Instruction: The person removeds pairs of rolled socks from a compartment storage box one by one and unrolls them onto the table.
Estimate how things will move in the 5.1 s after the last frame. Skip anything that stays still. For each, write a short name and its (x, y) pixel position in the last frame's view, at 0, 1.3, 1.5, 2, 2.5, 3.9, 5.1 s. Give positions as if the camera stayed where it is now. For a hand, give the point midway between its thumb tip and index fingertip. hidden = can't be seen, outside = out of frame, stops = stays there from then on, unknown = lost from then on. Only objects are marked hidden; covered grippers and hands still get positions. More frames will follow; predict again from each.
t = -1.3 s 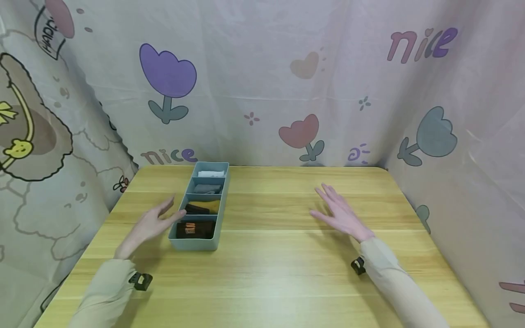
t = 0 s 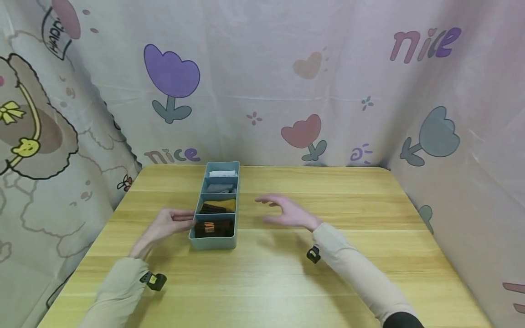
brown sock with orange trim: (214, 228) (219, 231) (219, 231) (218, 228) (218, 224) (267, 217) (272, 215)
left hand: (188, 220) (194, 220) (194, 219) (194, 218) (192, 217) (233, 216) (257, 217)
right hand: (253, 212) (207, 237) (207, 237) (206, 231) (208, 223) (259, 213) (269, 207)

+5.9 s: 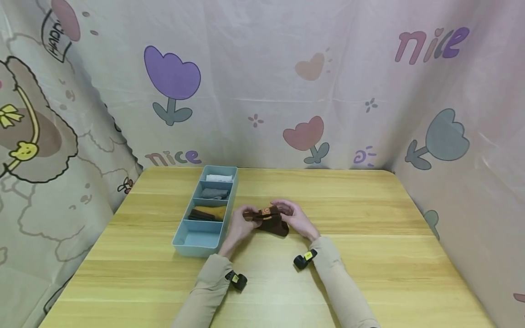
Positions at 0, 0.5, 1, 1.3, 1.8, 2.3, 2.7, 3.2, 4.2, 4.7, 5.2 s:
left hand: (253, 221) (252, 225) (261, 226) (265, 230) (265, 234) (265, 234) (265, 235) (265, 235) (265, 235) (265, 235) (260, 237)
right hand: (268, 211) (268, 216) (269, 214) (270, 208) (267, 207) (268, 203) (269, 199) (268, 196) (262, 189) (260, 195) (263, 196)

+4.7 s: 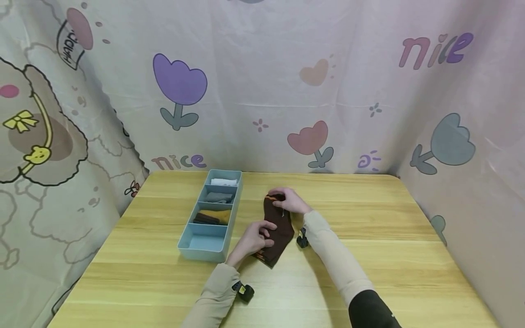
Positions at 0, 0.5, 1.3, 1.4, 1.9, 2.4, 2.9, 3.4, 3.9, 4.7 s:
brown sock with orange trim: (280, 226) (278, 227) (274, 223) (274, 223) (273, 221) (273, 219) (275, 218) (276, 218) (275, 216) (277, 212)
left hand: (269, 239) (265, 240) (254, 236) (254, 236) (253, 233) (256, 223) (259, 216) (259, 210) (259, 207) (257, 196)
right hand: (265, 198) (267, 200) (279, 202) (281, 203) (286, 206) (290, 212) (293, 218) (294, 226) stops

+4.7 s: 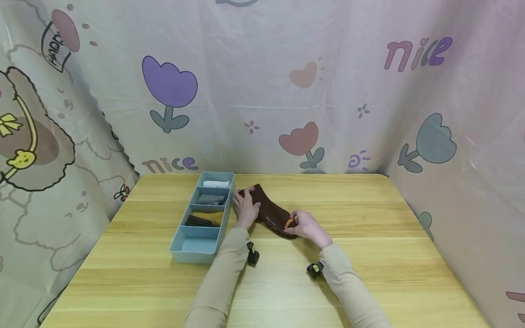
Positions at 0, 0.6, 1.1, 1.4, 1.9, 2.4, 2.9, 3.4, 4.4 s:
brown sock with orange trim: (269, 212) (267, 207) (265, 205) (264, 203) (263, 201) (263, 195) (270, 188) (278, 188) (284, 194)
brown sock with orange trim: (264, 220) (263, 216) (261, 212) (260, 208) stops
left hand: (250, 197) (248, 192) (247, 191) (244, 188) (242, 186) (242, 181) (249, 177) (257, 178) (262, 188)
right hand: (284, 229) (278, 224) (273, 221) (273, 222) (271, 221) (277, 215) (289, 211) (301, 207) (303, 207)

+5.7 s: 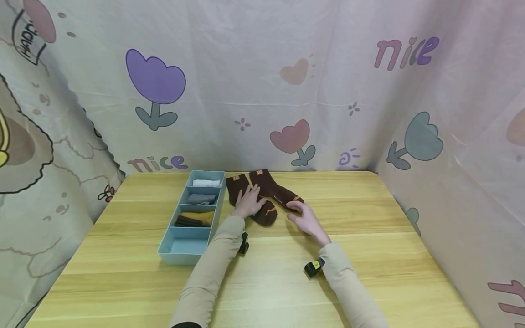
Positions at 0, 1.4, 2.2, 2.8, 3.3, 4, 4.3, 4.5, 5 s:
left hand: (257, 193) (251, 193) (240, 200) (187, 210) (160, 221) (165, 223) stops
right hand: (283, 211) (275, 208) (261, 209) (234, 213) (201, 215) (178, 217) (176, 222) stops

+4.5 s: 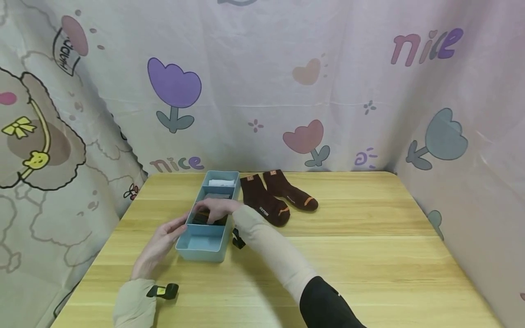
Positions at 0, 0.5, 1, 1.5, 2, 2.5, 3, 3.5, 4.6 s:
mustard socks with striped cuffs: (208, 218) (206, 217) (208, 213) (227, 216) (265, 233) (296, 244) (317, 245) (324, 253) (333, 243)
left hand: (181, 221) (181, 221) (180, 220) (177, 215) (219, 213) (259, 233) (290, 247) (309, 249) (322, 260)
right hand: (194, 221) (194, 220) (197, 212) (220, 214) (258, 230) (290, 243) (312, 244) (322, 240) (333, 227)

